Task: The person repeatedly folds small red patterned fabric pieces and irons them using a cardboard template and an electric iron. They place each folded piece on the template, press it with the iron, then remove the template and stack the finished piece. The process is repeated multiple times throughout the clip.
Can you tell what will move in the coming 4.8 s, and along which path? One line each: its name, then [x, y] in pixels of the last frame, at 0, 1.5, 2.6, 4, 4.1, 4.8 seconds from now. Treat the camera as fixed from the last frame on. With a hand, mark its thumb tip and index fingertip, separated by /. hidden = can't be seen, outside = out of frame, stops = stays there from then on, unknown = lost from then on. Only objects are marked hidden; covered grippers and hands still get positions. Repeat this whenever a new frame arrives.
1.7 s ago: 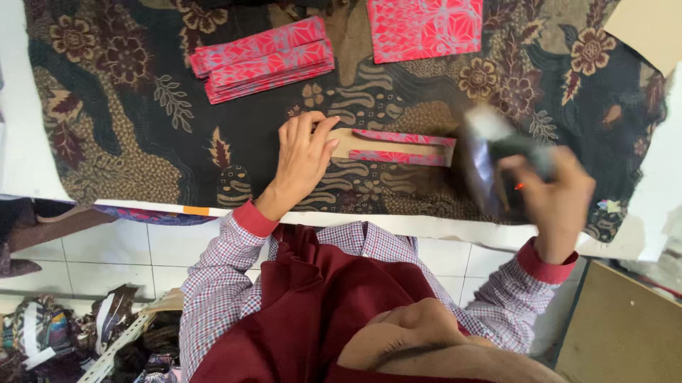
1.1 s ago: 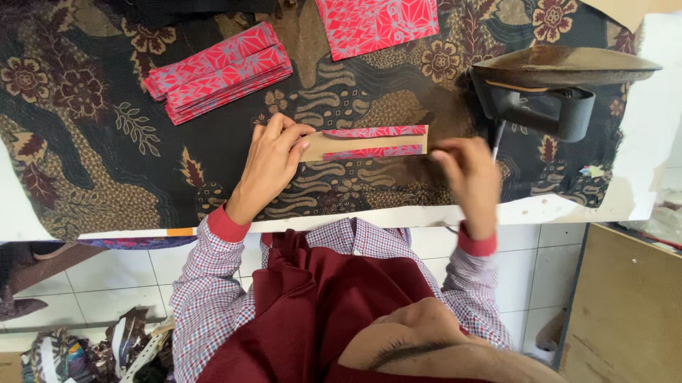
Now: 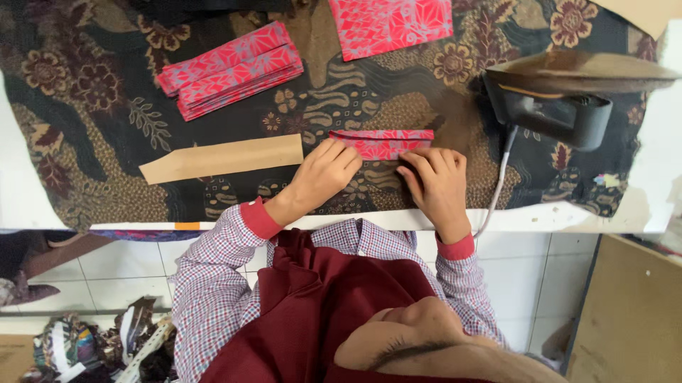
electric iron: [565, 96] [565, 96] [561, 97] [460, 145] stops
left hand: [348, 167]/[354, 158] [352, 148]/[356, 129] [373, 159]/[394, 137] [349, 149]/[340, 144] [345, 145]/[336, 141] [341, 146]/[330, 146]
right hand: [400, 168]/[405, 153] [418, 134]/[429, 137] [534, 123]/[553, 118] [447, 162]/[477, 150] stops

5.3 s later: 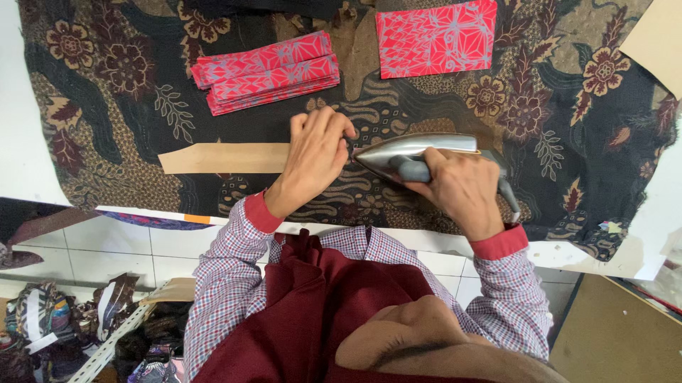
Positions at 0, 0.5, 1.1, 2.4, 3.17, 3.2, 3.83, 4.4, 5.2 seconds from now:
electric iron: [424, 161] [426, 166] [492, 179] [609, 129] stops
cardboard template strip: [237, 159] [237, 159] [237, 159] [237, 159] [237, 159] [237, 159] [237, 159] [237, 159] [299, 170]
red patterned fabric piece: [376, 159] [359, 160] [401, 160] [276, 94] hidden hidden hidden hidden hidden
red patterned fabric piece: [436, 40] [436, 40] [436, 40] [436, 40] [442, 48] [442, 46] [432, 76] [445, 99] [412, 171]
left hand: [343, 143]/[349, 132] [349, 166]/[357, 156] [372, 158]/[372, 147] [230, 94]/[227, 88] [316, 109]/[313, 98] [336, 117]/[335, 105] [397, 93]/[399, 91] [406, 112]/[410, 105] [343, 178]/[343, 171]
right hand: [405, 181]/[432, 169] [399, 179]/[435, 172] [476, 178]/[505, 168] [350, 80]/[354, 71] [449, 103]/[436, 83] [449, 103]/[438, 81] [442, 113]/[457, 89] [486, 125]/[486, 112] [435, 198]/[439, 183]

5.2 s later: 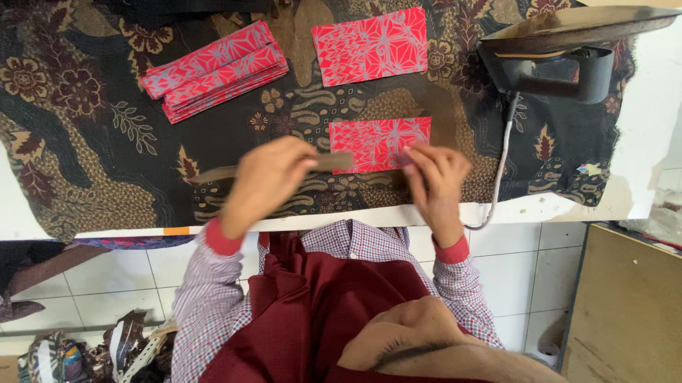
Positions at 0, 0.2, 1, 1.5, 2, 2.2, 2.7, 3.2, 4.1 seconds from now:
cardboard template strip: [273, 167] [340, 166] [361, 148] [360, 147] [360, 144] [361, 146] [363, 144] [368, 144] [360, 150]
left hand: [311, 164]/[310, 157] [351, 166]/[354, 157] [323, 147]/[321, 136] [319, 150]/[318, 137] [359, 172]/[367, 161] [363, 162]/[363, 156] [368, 161]/[363, 151] [362, 142]/[383, 114] [375, 154]/[394, 132]
right hand: [410, 168]/[409, 151] [406, 169]/[408, 163] [428, 141]/[451, 131] [426, 142]/[445, 131] [407, 163]/[409, 146] [400, 178]/[413, 149] [414, 154]/[418, 148] [411, 153]/[415, 108] [534, 95]/[578, 81]

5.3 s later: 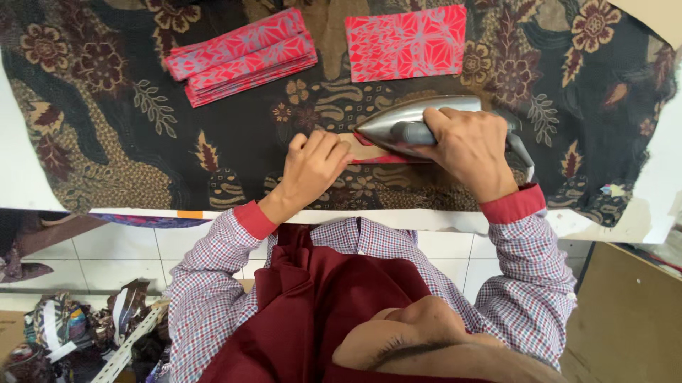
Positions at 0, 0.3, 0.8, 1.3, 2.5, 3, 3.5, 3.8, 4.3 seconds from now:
electric iron: [428, 126] [449, 132] [461, 135] [418, 116] [403, 158] [583, 97] [579, 90] stops
cardboard template strip: [368, 150] [376, 153] [378, 154] [371, 153] [367, 142] [379, 142] [368, 141] [261, 138] [228, 139]
red patterned fabric piece: [394, 151] [393, 152] [406, 152] [405, 141] stops
left hand: [351, 155]/[347, 146] [367, 144]/[362, 135] [362, 141]/[359, 134] [365, 178]/[361, 152] [327, 135]/[328, 122] [328, 144]/[332, 126] [318, 136]/[322, 128] [197, 137]/[199, 126] [371, 169]/[382, 157]
right hand: [407, 145]/[436, 131] [431, 143]/[462, 135] [442, 146]/[474, 138] [403, 140]/[427, 119] [384, 175]/[409, 167] [593, 121]/[587, 110] [434, 157]/[443, 152] [437, 156]/[445, 147] [426, 166]/[426, 153]

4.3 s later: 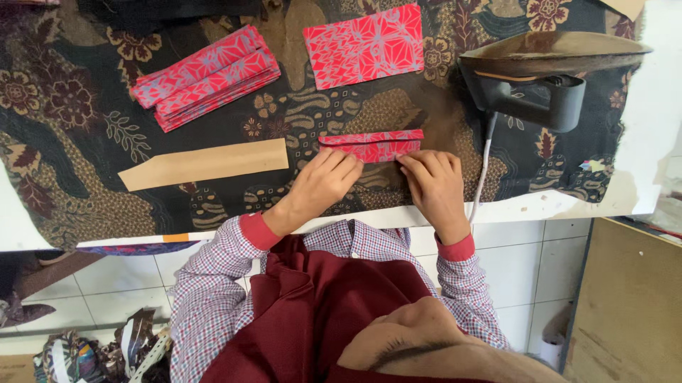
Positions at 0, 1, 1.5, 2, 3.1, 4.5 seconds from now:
electric iron: [541, 79] [541, 79] [541, 79] [541, 79] [443, 149] [402, 149]
red patterned fabric piece: [371, 146] [381, 140] [381, 140] [370, 140] [358, 146] [323, 149]
left hand: [349, 177]/[358, 165] [351, 147]/[354, 136] [353, 149]/[361, 135] [366, 159]/[384, 139] [342, 150]/[331, 138] [325, 148]/[313, 148]
right hand: [402, 169]/[400, 156] [413, 140]/[420, 141] [409, 138]/[420, 139] [486, 123]/[531, 121] [423, 166]/[454, 153] [387, 167]/[417, 153]

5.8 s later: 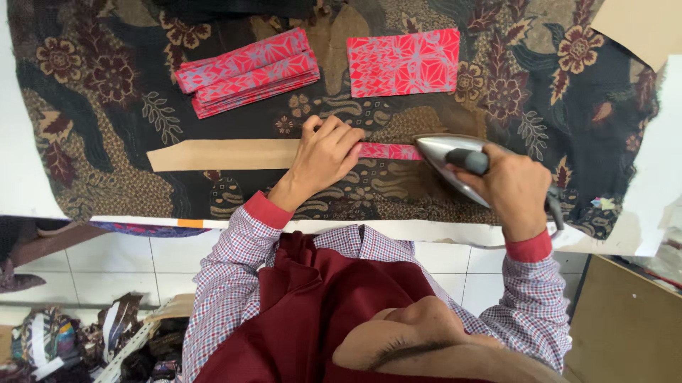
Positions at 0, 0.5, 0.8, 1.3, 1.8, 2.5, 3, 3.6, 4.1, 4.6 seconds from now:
electric iron: [471, 167] [600, 90] stops
cardboard template strip: [227, 155] [227, 155] [227, 155] [227, 155] [227, 155] [227, 155] [227, 155] [227, 155] [231, 163] [333, 178]
red patterned fabric piece: [382, 151] [393, 151] [398, 157] [296, 112] [245, 71] hidden hidden hidden hidden hidden
red patterned fabric piece: [403, 64] [403, 64] [403, 64] [403, 64] [403, 64] [406, 49] [406, 55] [409, 81] [393, 161] [397, 160]
left hand: [357, 146]/[361, 137] [363, 148]/[360, 141] [369, 152]/[367, 145] [245, 119]/[249, 115] [202, 83]/[199, 74] [377, 78]/[384, 67] [374, 73]/[378, 60] [372, 106]/[382, 89] [271, 169]/[267, 133] [367, 183]/[369, 175]
right hand: [450, 169]/[481, 160] [602, 116]/[594, 105] [460, 163]/[469, 141] [354, 103]/[354, 90] [329, 55]/[330, 43] [430, 84]/[429, 63] [414, 94]/[428, 60] [468, 106]/[467, 92] [441, 185]/[434, 169] [401, 191]/[408, 182]

